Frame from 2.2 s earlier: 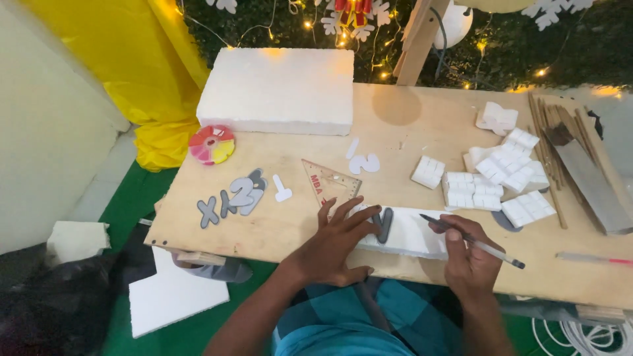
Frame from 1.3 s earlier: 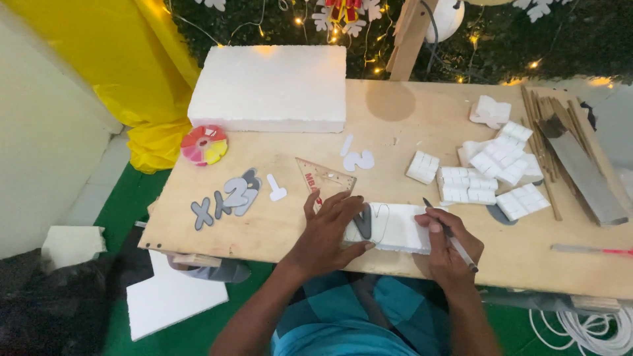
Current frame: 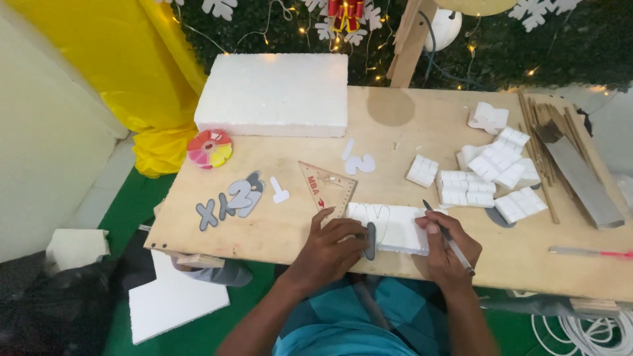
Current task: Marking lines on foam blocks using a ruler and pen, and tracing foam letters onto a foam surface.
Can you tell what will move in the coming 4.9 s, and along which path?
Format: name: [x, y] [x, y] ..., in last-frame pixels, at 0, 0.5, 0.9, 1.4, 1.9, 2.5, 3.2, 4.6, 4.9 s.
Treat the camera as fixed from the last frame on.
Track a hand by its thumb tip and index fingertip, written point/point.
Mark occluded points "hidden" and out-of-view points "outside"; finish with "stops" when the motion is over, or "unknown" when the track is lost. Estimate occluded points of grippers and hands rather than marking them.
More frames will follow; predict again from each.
gray ballpoint pen: [449, 238] [449, 237] [439, 243] [406, 254] [423, 251] [421, 254] [414, 259] stops
gray foam letter V: [369, 241] [397, 236] [392, 232] [392, 233] [404, 233] [400, 228] [394, 228] stops
left hand: [363, 252]/[367, 247] [393, 246]/[396, 237] [371, 256]/[366, 196] [368, 253]/[365, 202] [367, 254]/[364, 203] [369, 256]/[366, 206] [369, 254]/[368, 213] [378, 266]/[387, 233] [378, 266]/[386, 233]
right hand: [436, 222]/[428, 214] [433, 220]/[428, 214] [421, 229]/[417, 219] [387, 253]/[389, 237] [396, 253]/[406, 235] [409, 249]/[401, 236] [403, 251]/[398, 240] [398, 248]/[395, 243] [396, 249]/[394, 242]

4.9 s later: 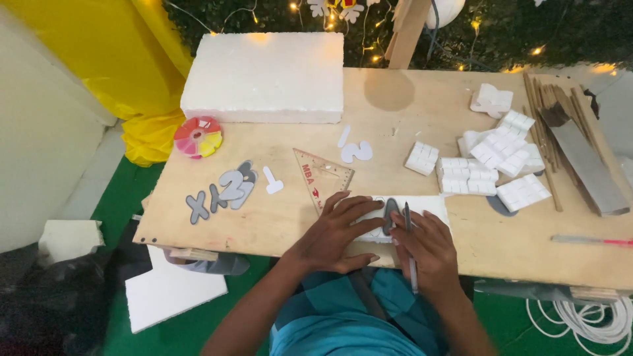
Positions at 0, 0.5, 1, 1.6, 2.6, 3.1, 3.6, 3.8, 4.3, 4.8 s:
left hand: [375, 257]/[384, 223] [375, 254]/[386, 222] [374, 257]/[387, 223] [377, 265]/[388, 223] [372, 269]/[391, 224] stops
right hand: [395, 239]/[392, 231] [395, 240]/[399, 225] stops

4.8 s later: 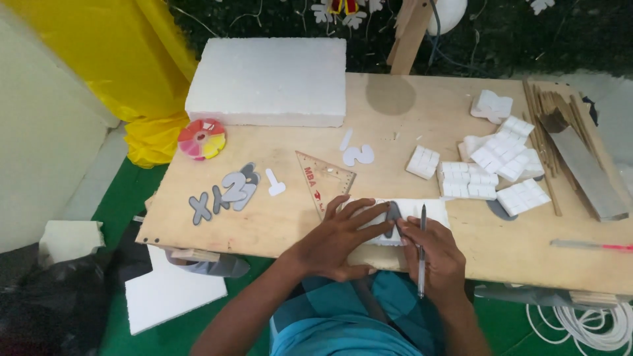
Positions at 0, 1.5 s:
gray ballpoint pen: [422, 250] [441, 214]
right hand: [403, 238]/[403, 227] [421, 205]/[413, 207]

